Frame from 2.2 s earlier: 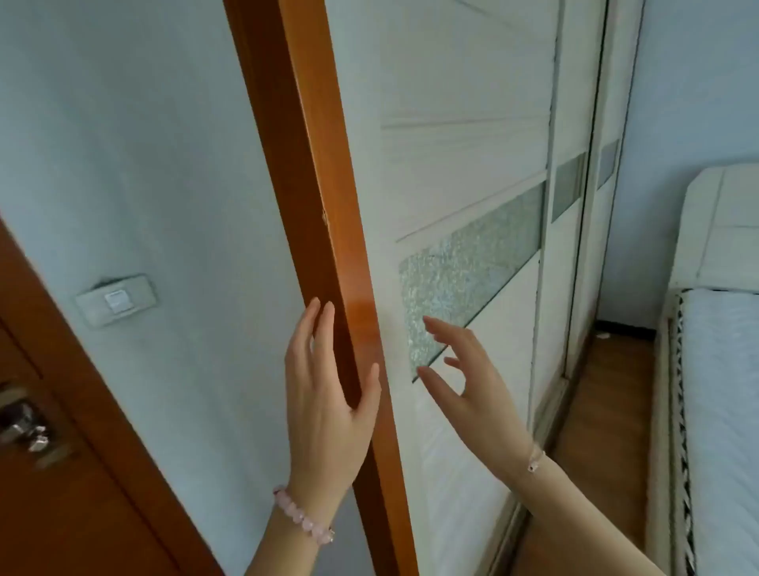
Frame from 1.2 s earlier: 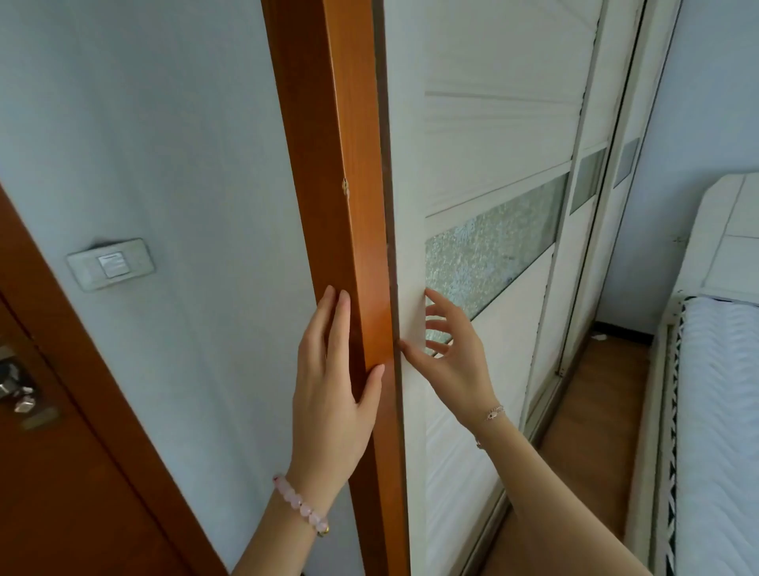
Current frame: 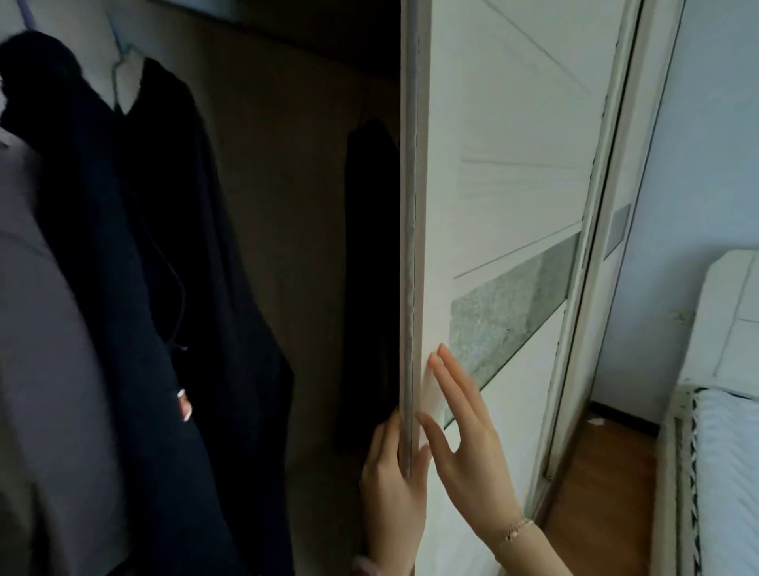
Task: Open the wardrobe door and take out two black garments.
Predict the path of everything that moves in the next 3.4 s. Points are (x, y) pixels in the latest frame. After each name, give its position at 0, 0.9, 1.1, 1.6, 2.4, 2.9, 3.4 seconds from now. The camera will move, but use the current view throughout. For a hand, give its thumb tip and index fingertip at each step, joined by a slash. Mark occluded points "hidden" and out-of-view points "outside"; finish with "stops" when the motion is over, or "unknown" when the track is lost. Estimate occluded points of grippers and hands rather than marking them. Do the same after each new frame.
white sliding wardrobe door: (514, 309) (561, 255) (563, 253) (580, 245) hidden hidden hidden
black Li-Ning T-shirt on hanger: (219, 356) (219, 356) (219, 356) (219, 356) (157, 304) (160, 264) (171, 266)
black trousers on hanger: (370, 297) (370, 297) (370, 297) (370, 297) (358, 250) (354, 233) (355, 226)
left hand: (431, 445)/(404, 402) (536, 340)/(518, 330) (538, 341)/(515, 328) (493, 332)/(497, 318) (209, 100)/(163, 82) (181, 106)/(204, 91) (186, 114)/(188, 106)
right hand: (418, 414)/(430, 351) (509, 323)/(527, 281) (512, 322)/(528, 281) (496, 268)/(485, 246) (367, 145)/(366, 138) (376, 138)/(362, 134) (366, 117)/(353, 113)

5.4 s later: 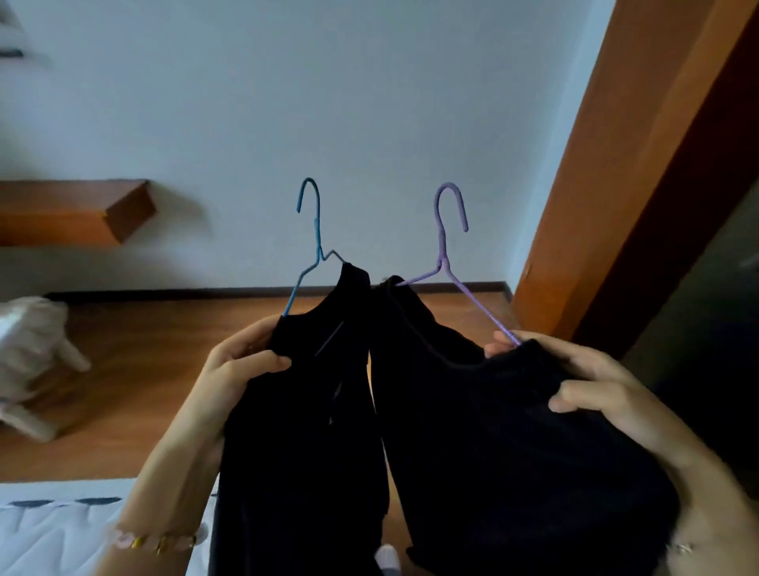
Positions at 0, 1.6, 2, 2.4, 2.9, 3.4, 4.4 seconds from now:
black Li-Ning T-shirt on hanger: (306, 457) (72, 278) outside outside outside outside outside
black trousers on hanger: (522, 463) hidden outside outside outside outside outside
left hand: (292, 361)/(312, 318) (3, 245)/(5, 234) outside outside outside outside outside

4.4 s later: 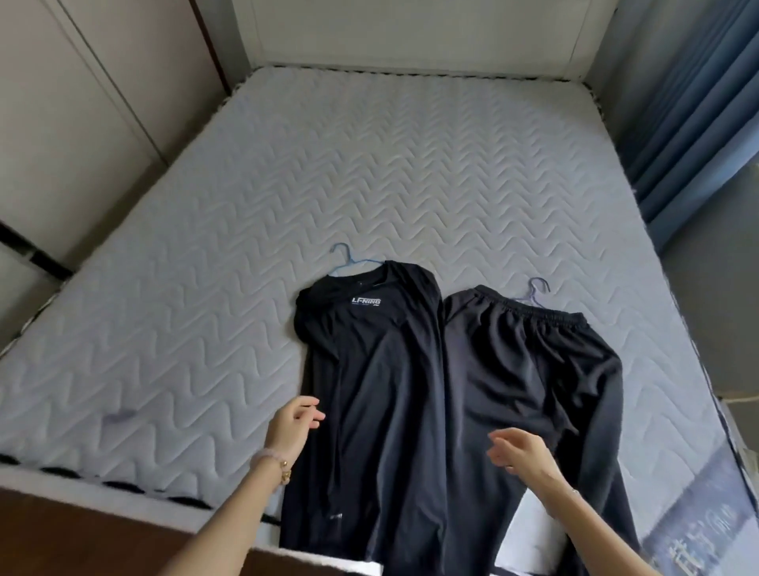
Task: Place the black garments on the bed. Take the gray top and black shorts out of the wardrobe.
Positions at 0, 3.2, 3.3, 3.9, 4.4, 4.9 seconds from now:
left hand: (313, 411)/(324, 408) outside unknown
right hand: (497, 446)/(487, 445) outside outside outside unknown

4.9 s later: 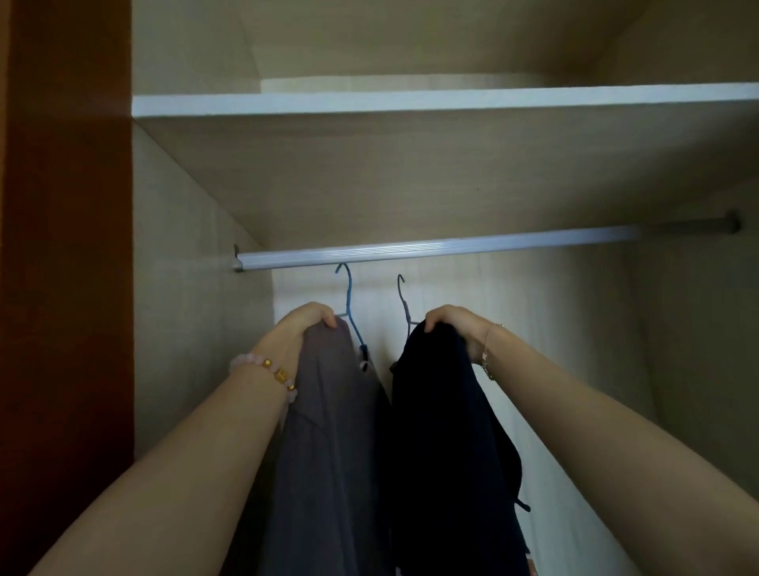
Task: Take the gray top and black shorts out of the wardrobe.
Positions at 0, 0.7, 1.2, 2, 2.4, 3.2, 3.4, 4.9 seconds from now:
gray cat-print T-shirt on hanger: (330, 463) outside hidden hidden hidden hidden hidden hidden
dark shorts with white print on hanger: (453, 457) outside hidden hidden hidden hidden hidden hidden
left hand: (328, 326)/(333, 327) outside outside unknown
right hand: (425, 331)/(422, 333) outside unknown

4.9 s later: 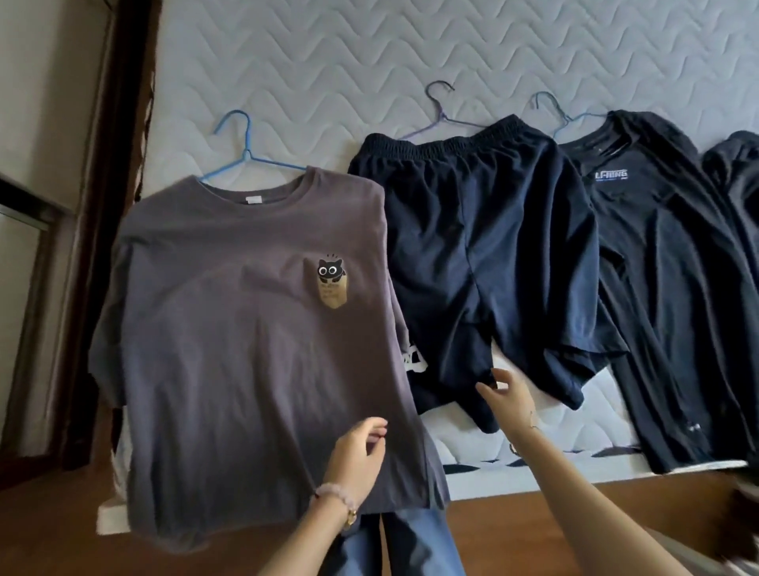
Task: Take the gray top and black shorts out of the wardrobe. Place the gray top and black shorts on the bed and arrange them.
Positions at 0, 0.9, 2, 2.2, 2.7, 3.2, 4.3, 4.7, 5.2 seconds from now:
gray cat-print T-shirt on hanger: (261, 356) (271, 363) (231, 362) (231, 362) (231, 362) (231, 362) (231, 362) (231, 362) (249, 352)
dark shorts with white print on hanger: (480, 255) (489, 266) (473, 303) (475, 292) (472, 291) (465, 288) (491, 313) (502, 306) (502, 306)
left hand: (381, 438)/(390, 423) (428, 392)/(414, 390) (363, 462)/(348, 455) (370, 453)/(356, 428) (558, 391)/(547, 393) (553, 391)/(558, 394) (588, 460)/(585, 453) (421, 463)/(408, 467) (190, 484)/(170, 476)
right hand: (477, 387)/(482, 380) (523, 364)/(524, 365) (508, 436)/(503, 437) (546, 427)/(540, 417) (624, 340)/(626, 329) (553, 314)/(569, 309) (694, 387)/(687, 383) (603, 401)/(589, 393) (416, 479)/(423, 465)

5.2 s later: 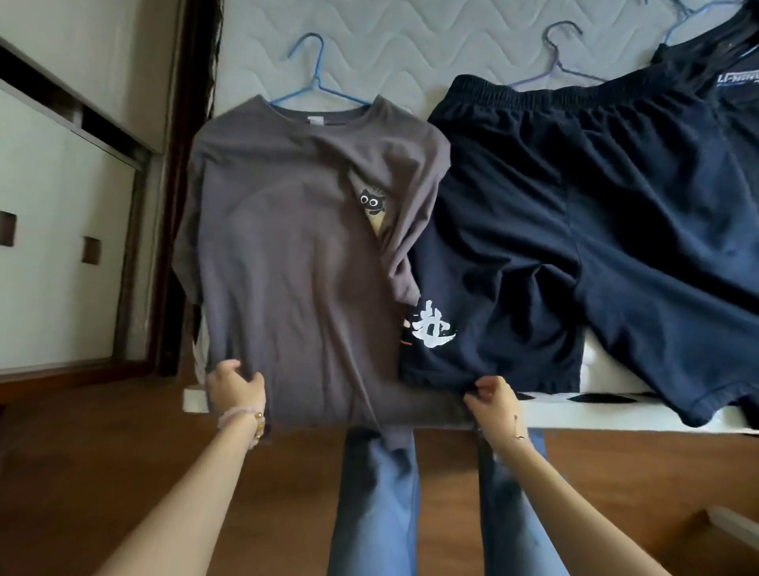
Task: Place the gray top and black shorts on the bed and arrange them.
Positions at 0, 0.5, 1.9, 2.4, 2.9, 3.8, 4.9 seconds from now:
gray cat-print T-shirt on hanger: (308, 267) (309, 269) (305, 265) (310, 268) (320, 278) (320, 275) (321, 245)
left hand: (256, 375)/(240, 368) (237, 379)/(222, 380) (251, 304)/(255, 288) (259, 277)/(261, 263) (215, 206)/(195, 193) (203, 194)/(202, 201) (345, 132)/(353, 117)
right hand: (467, 399)/(474, 388) (465, 400)/(469, 403) (455, 301)/(457, 289) (424, 223)/(433, 225) (435, 198)/(436, 205) (444, 147)/(436, 173) (507, 218)/(504, 219)

